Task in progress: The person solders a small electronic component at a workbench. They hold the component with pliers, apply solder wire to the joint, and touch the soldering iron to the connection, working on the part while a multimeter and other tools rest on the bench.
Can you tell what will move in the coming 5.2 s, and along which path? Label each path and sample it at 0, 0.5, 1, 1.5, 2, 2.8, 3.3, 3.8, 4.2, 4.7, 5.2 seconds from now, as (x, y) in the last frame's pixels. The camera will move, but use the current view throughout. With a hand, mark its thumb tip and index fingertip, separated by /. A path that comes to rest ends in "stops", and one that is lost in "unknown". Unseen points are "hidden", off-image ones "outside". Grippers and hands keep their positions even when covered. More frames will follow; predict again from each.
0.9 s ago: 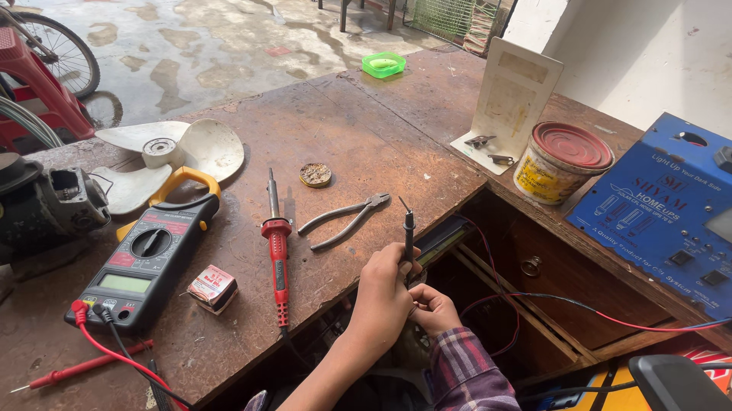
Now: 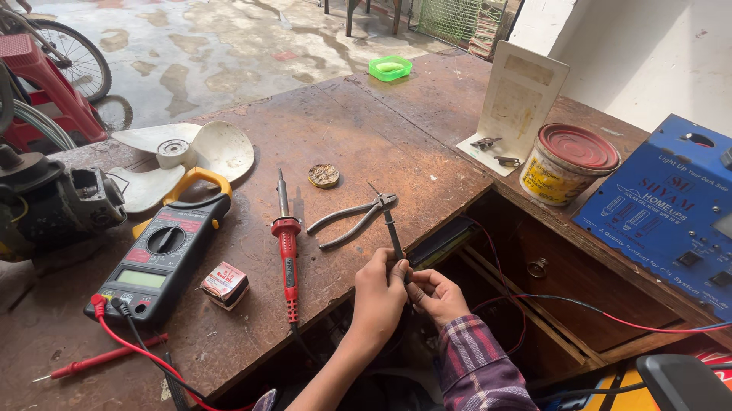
red-handled soldering iron: (286, 234) (286, 234) (288, 233) (292, 230) (255, 234) (265, 317) (267, 333) (264, 332) (271, 334) stops
black multimeter test probe: (393, 235) (380, 245) (366, 230) (361, 236) (354, 242) (353, 252) (355, 251) (356, 251) stops
left hand: (404, 260)/(402, 261) (394, 265)/(384, 270) (322, 272)/(307, 271) (312, 272)/(293, 271) (269, 303)/(246, 270) outside/(249, 340) outside/(253, 359) outside/(252, 361) outside/(260, 364) stops
right hand: (408, 286)/(408, 277) (400, 283)/(398, 282) (378, 248)/(374, 251) (379, 246)/(375, 256) (384, 249)/(383, 262) (385, 249)/(385, 258) (386, 247)/(388, 263) (384, 240)/(389, 263) (387, 237)/(395, 261) stops

